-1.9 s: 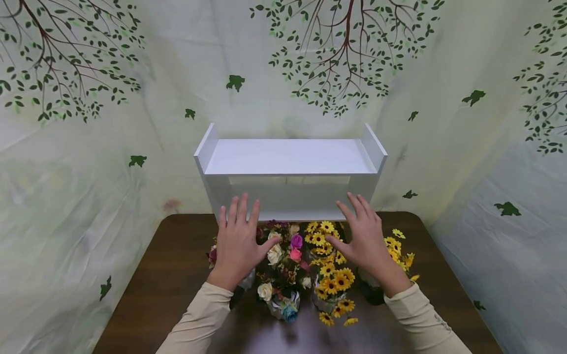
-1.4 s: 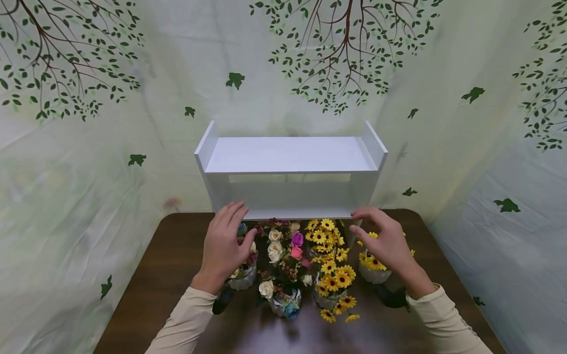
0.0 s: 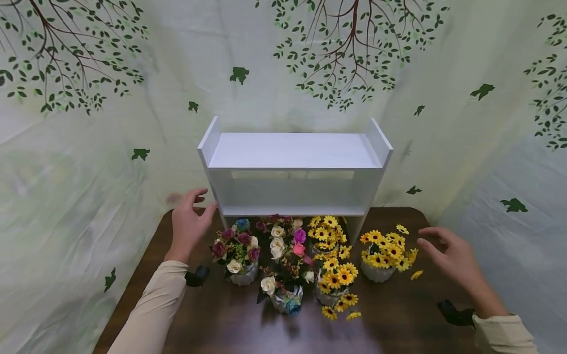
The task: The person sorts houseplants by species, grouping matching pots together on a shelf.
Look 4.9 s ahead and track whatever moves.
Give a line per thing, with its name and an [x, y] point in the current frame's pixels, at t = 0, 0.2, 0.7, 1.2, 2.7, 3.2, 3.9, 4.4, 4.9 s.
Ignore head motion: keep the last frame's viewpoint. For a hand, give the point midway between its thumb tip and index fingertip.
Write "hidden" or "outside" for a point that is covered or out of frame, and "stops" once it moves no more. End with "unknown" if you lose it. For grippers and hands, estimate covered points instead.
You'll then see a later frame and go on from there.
yellow sunflowers in white pot: [384, 256] [384, 256] [384, 256] [384, 256] [384, 256] [386, 253] [388, 254] [393, 253] [434, 235]
left hand: [204, 197] [205, 189] [209, 179] stops
right hand: [409, 238] [411, 239] [413, 243] [413, 247] [382, 265] [367, 259] [369, 258] [376, 257] [409, 235]

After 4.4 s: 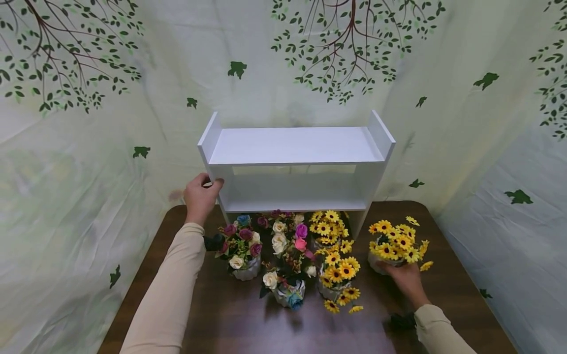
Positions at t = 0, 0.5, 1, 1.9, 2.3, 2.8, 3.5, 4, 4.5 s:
yellow sunflowers in white pot: [392, 248] [429, 229] [437, 186] [322, 87] [288, 83] [246, 99] [236, 108] stops
right hand: [378, 251] [411, 229] [415, 190] [308, 101] [275, 97] [238, 113] [225, 121] [232, 122] [230, 123]

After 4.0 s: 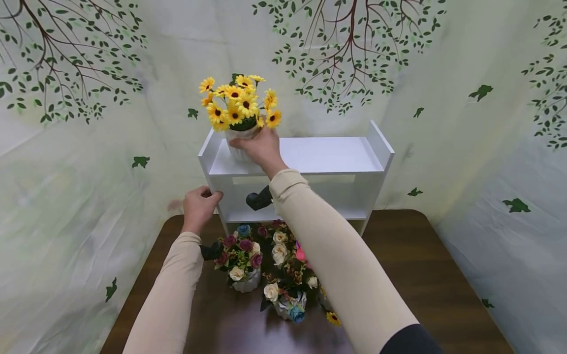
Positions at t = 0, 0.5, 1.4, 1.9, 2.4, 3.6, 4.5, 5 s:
yellow sunflowers in white pot with twine: [329, 308] [329, 308] [329, 308] [329, 308] [329, 308] [351, 285] [408, 249] [387, 164]
right hand: [233, 132] [232, 132] [289, 170] [370, 237] [368, 286] [332, 286] [377, 252] unknown

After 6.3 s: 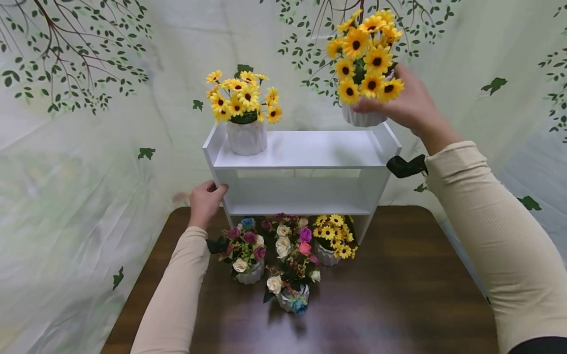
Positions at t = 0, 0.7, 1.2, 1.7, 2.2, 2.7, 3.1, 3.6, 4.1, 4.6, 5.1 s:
yellow sunflowers in white pot with twine: [364, 74] [339, 71] [304, 103] [293, 114] stops
right hand: [355, 87] [322, 86] [291, 113] [288, 124] [294, 124] [332, 175] [354, 258] [340, 256] [328, 244] stops

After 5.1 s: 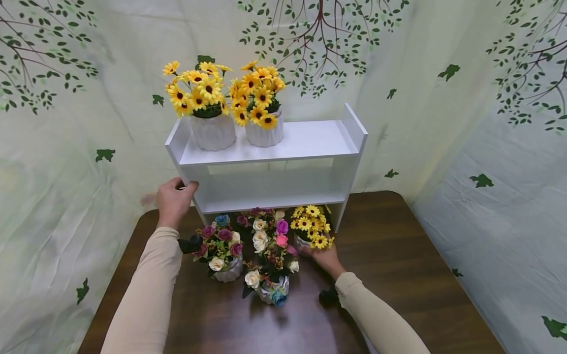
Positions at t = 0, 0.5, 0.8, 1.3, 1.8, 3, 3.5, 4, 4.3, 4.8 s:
yellow sunflowers in white pot: [312, 230] [334, 237] [352, 224] [383, 157] [372, 65] [323, 79] [319, 101] stops
right hand: [302, 238] [326, 245] [343, 232] [367, 171] [350, 85] [314, 94] [313, 114] [316, 117] [307, 207] [276, 292]

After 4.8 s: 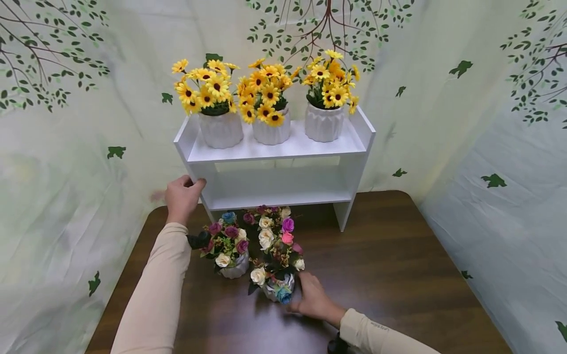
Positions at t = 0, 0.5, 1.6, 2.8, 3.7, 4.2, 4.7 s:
multicolored roses in white pot: [278, 270] [277, 267] [327, 240] [309, 192] [276, 176] [256, 179] [244, 178]
right hand: [282, 289] [268, 283] [320, 255] [301, 203] [266, 182] [250, 181] [239, 181]

